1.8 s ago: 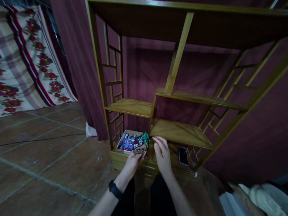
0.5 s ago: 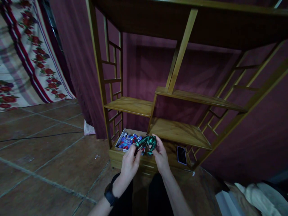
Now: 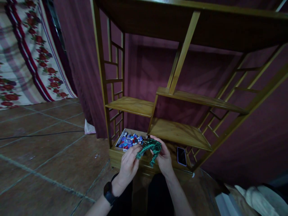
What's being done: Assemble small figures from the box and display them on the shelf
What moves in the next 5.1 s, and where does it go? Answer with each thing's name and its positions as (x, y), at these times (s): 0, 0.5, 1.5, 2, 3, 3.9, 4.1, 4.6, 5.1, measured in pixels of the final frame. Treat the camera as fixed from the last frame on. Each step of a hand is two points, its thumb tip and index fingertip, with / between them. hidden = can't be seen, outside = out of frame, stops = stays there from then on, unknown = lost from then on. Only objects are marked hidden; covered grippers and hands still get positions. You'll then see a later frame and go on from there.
green and bronze dinosaur figure: (150, 148) (150, 142) (148, 138) (153, 141) (149, 132) (153, 133) (151, 132) (148, 138) (147, 137)
left hand: (138, 157)/(142, 149) (145, 150)/(143, 143) (145, 149)/(144, 141) (146, 152)/(147, 143) (147, 141)/(144, 139) (153, 143)/(148, 142) (150, 142)/(147, 143) (145, 145)/(145, 146) (145, 145)/(145, 146)
right hand: (153, 151)/(154, 140) (152, 147)/(152, 137) (150, 147)/(152, 139) (151, 148)/(154, 141) (156, 142)/(156, 139) (157, 142)/(157, 140) (156, 143)/(157, 139) (156, 146)/(157, 145) (159, 146)/(156, 145)

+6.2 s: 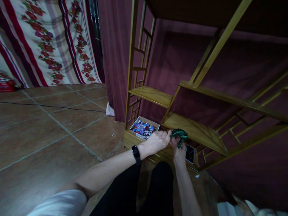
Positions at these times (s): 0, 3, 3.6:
green and bronze dinosaur figure: (179, 136) (161, 117) (165, 123)
left hand: (165, 138)/(172, 132) (160, 124)/(157, 122) (162, 129)/(161, 127)

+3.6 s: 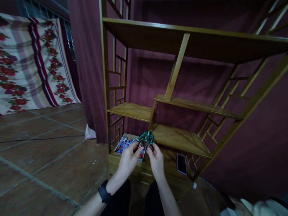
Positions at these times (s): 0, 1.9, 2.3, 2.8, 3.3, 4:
green and bronze dinosaur figure: (147, 140) (147, 142) (158, 140) (175, 137) (207, 104) (210, 88)
left hand: (143, 148)/(143, 145) (142, 152)/(144, 143) (149, 152)/(150, 151) (163, 145)/(167, 140) (200, 115)/(198, 110) (208, 94)/(206, 95)

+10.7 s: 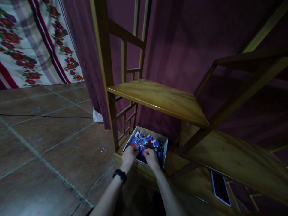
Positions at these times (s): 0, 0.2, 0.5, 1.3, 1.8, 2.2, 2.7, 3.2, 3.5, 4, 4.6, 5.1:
clear deer figure with white antlers: (141, 143) (142, 142) (141, 141) (135, 152) (128, 205) outside hidden hidden hidden hidden hidden hidden
left hand: (137, 152)/(137, 151) (138, 149)/(139, 148) (137, 151)/(138, 149) (139, 163)/(139, 162) outside outside unknown
right hand: (145, 153)/(142, 154) (147, 150)/(144, 151) (146, 151)/(143, 151) (143, 174)/(137, 171) outside unknown

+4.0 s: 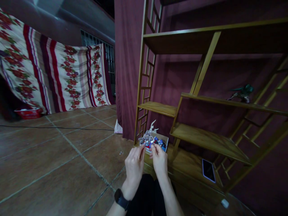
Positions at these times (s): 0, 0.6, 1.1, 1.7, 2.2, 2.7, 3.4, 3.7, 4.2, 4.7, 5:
clear deer figure with white antlers: (148, 137) (145, 138) (154, 138) (156, 140) (156, 141) (151, 138) (147, 136) (143, 138) stops
left hand: (145, 152)/(145, 147) (142, 150)/(141, 146) (141, 155)/(142, 152) (151, 151)/(152, 150) (152, 151)/(153, 153) (142, 148)/(143, 147) (145, 147)/(146, 144) (145, 145)/(146, 147) (147, 148)/(147, 145) (146, 147)/(146, 147) (143, 145)/(144, 143)
right hand: (153, 147)/(150, 149) (151, 150)/(148, 148) (156, 146)/(152, 147) (152, 148)/(147, 149) (154, 148)/(150, 149) (158, 148)/(154, 148) (150, 153)/(147, 148) (153, 153)/(149, 151) (149, 154)/(145, 152) (151, 152)/(147, 151) (155, 150)/(150, 147)

